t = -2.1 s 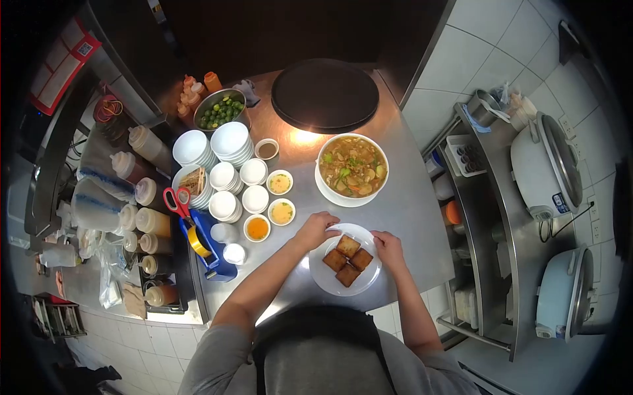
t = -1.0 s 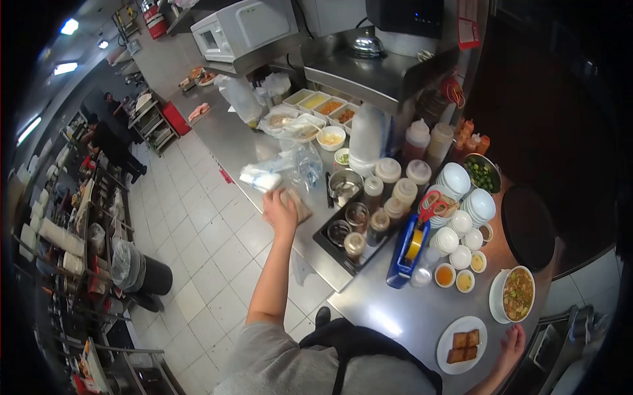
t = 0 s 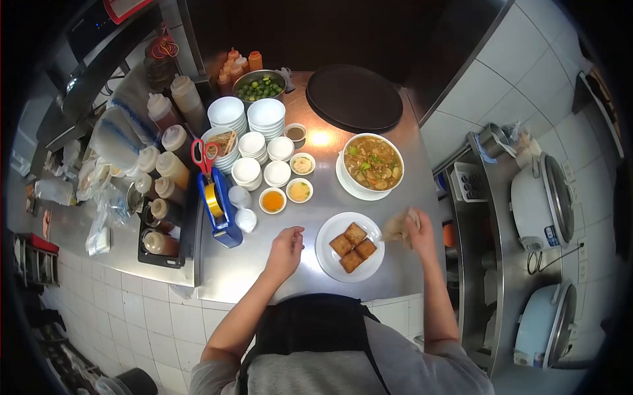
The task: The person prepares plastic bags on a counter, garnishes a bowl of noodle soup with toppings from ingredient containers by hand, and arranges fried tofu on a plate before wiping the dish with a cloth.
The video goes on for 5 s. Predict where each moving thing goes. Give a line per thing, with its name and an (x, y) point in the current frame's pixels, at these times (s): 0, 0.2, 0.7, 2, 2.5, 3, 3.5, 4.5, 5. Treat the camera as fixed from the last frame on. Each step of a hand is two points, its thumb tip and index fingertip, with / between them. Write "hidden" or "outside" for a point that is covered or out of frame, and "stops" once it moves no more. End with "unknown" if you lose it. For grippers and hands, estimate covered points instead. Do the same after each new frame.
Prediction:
white plate of fried tofu: (350, 247) (351, 247) (348, 255) (349, 254) (357, 255) (359, 254) (357, 247) (390, 234) (428, 167)
brown cloth: (400, 227) (404, 229) (346, 224) (376, 259) (383, 274) (372, 277) (370, 276) (394, 265) (406, 260)
left hand: (302, 238)/(303, 231) (327, 232)/(326, 222) (335, 231)/(339, 221) (335, 229)/(336, 222) (331, 241)/(328, 234) (330, 244)/(324, 237) (331, 259)/(323, 257) (355, 239)/(351, 233) (342, 241)/(344, 239)
right hand: (404, 219)/(406, 208) (396, 235)/(398, 221) (358, 231)/(349, 232) (383, 269)/(374, 261) (383, 281)/(378, 271) (373, 286)/(367, 280) (368, 286)/(365, 274) (419, 229)/(406, 223) (446, 177)/(442, 172)

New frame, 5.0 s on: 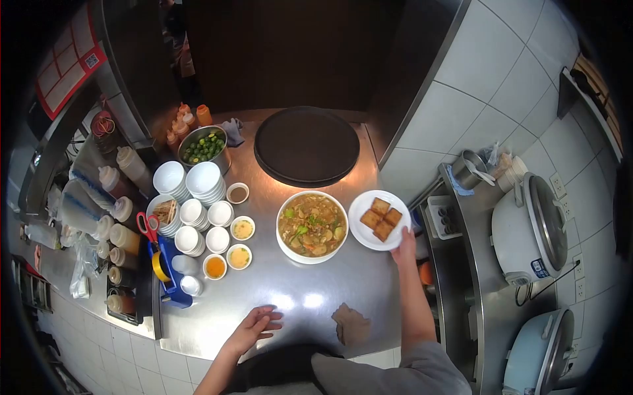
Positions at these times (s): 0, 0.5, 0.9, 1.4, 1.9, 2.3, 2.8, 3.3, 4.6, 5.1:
white plate of fried tofu: (380, 220) (358, 204) (358, 204) (358, 204) hidden hidden hidden hidden hidden hidden
brown cloth: (351, 325) (351, 325) (318, 340) (220, 329) (103, 327) (99, 298) stops
clear plastic bag: hidden hidden hidden hidden hidden (57, 278) (37, 275) (26, 268) hidden hidden
bottle covered with plastic bags: (43, 235) (43, 235) (43, 235) (43, 235) (43, 235) (43, 235) (43, 235) (42, 237) (41, 257) (41, 257)
left hand: (267, 316)/(273, 311) (260, 331)/(267, 325) (225, 362)/(233, 353) outside (131, 393)/(135, 385) (93, 356)/(94, 352) (46, 256)/(40, 253) (48, 246)/(47, 240) (39, 272)/(40, 268) (36, 274)/(35, 270)
right hand: (405, 226)/(402, 221) (384, 230)/(382, 238) (315, 328)/(320, 324) (220, 345)/(217, 328) (103, 338)/(96, 326) (77, 297)/(70, 284) (51, 254)/(53, 255) (43, 263)/(44, 255) (44, 269)/(42, 261) (40, 270)/(40, 265)

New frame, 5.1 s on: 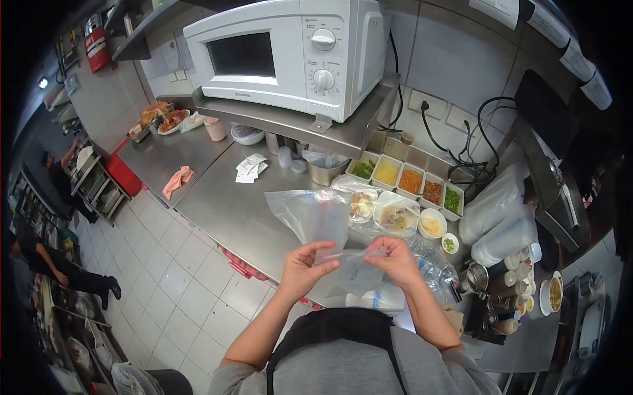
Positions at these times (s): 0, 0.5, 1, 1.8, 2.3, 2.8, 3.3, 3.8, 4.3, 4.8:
folded stack of plastic bags: (376, 298) (376, 298) (376, 298) (376, 298) (376, 298) (362, 295) (369, 301) (376, 299) stops
clear plastic bag: (351, 276) (313, 254) (330, 220) stops
pink cloth: (178, 181) (178, 181) (178, 181) (181, 177) (209, 198) (244, 222) (261, 236) stops
left hand: (336, 261)/(338, 253) (310, 242)/(318, 256) (307, 232)/(312, 237) (186, 171)/(188, 167) unknown
right hand: (365, 261)/(363, 250) (352, 218)/(349, 220) (348, 228)/(351, 222) (371, 260)/(378, 257) unknown

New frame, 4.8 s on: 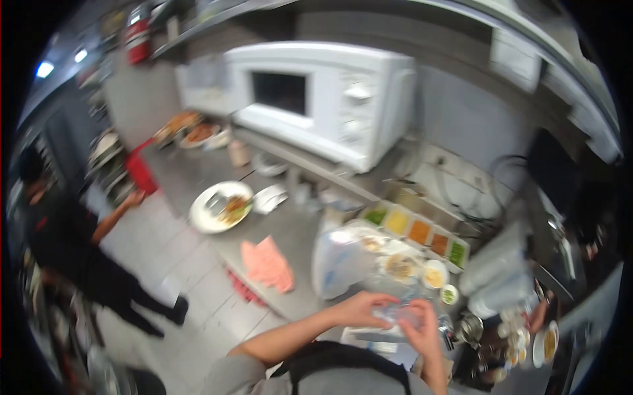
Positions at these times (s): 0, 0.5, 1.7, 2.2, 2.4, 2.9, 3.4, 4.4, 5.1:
clear plastic bag: (396, 316) (383, 324) (392, 324) (338, 285) (335, 273) (346, 266) (342, 263) stops
small metal bowl: (216, 203) (216, 203) (216, 203) (216, 203) (216, 203) (210, 195) (199, 191) (282, 237) (282, 237)
left hand: (387, 324)/(396, 303) (369, 306)/(368, 302) (374, 305)/(371, 310) (318, 223)/(319, 229) (318, 268)/(321, 272) (222, 209)/(214, 199) (198, 196)/(197, 197) (217, 213)/(216, 211) (210, 207)/(202, 209)
right hand: (399, 322)/(411, 304) (401, 307)/(402, 307) (412, 282)/(407, 295) (361, 233)/(361, 237) (346, 261)/(344, 258) (372, 295)/(372, 295) (343, 315)/(343, 316) (348, 311)/(348, 317) (350, 311)/(350, 318)

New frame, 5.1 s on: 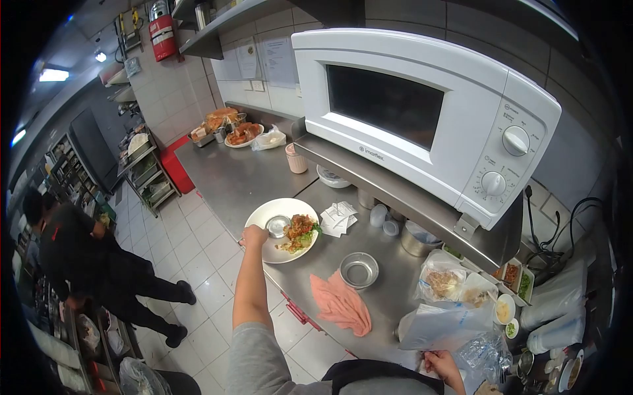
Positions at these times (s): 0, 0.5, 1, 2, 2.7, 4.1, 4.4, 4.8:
large white bowl of rice and stir-fry: (283, 230) (283, 230) (283, 230) (283, 230) (281, 235) outside stops
small metal rice mold: (278, 226) (274, 220) (281, 213) (359, 270) stops
left hand: (268, 231)/(256, 231) (268, 221)/(259, 223) (275, 216)/(269, 213) (325, 246)/(324, 257) (273, 260)/(278, 250) outside stops
right hand: (427, 354)/(425, 360) (427, 353)/(426, 359) (428, 353)/(427, 358) (430, 353)/(429, 357) (442, 360)/(439, 360) outside outside outside

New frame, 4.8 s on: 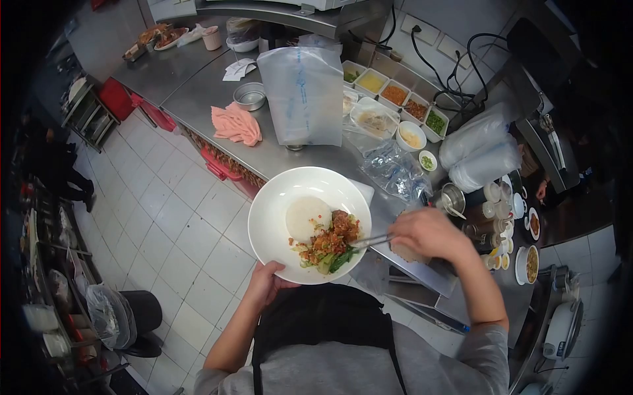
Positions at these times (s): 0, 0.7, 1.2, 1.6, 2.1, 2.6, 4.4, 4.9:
large white bowl of rice and stir-fry: (310, 225) (308, 226) (309, 229) (319, 228) (369, 230) (400, 242) (502, 317) hidden
small metal tongs: (374, 240) (373, 246) (382, 242) (409, 225) (444, 195) (452, 204) stops
left hand: (282, 265)/(285, 250) (283, 266)/(285, 251) (283, 266)/(286, 251) (288, 268)/(292, 251) (319, 264)/(324, 242) (344, 214)/(345, 216) (302, 249)/(294, 244) unknown
right hand: (396, 242)/(395, 233) (395, 250)/(398, 243) (404, 251)/(401, 241) (425, 239)/(425, 226) (445, 199)/(448, 187) (451, 243)/(434, 234) (489, 342)/(488, 339) unknown

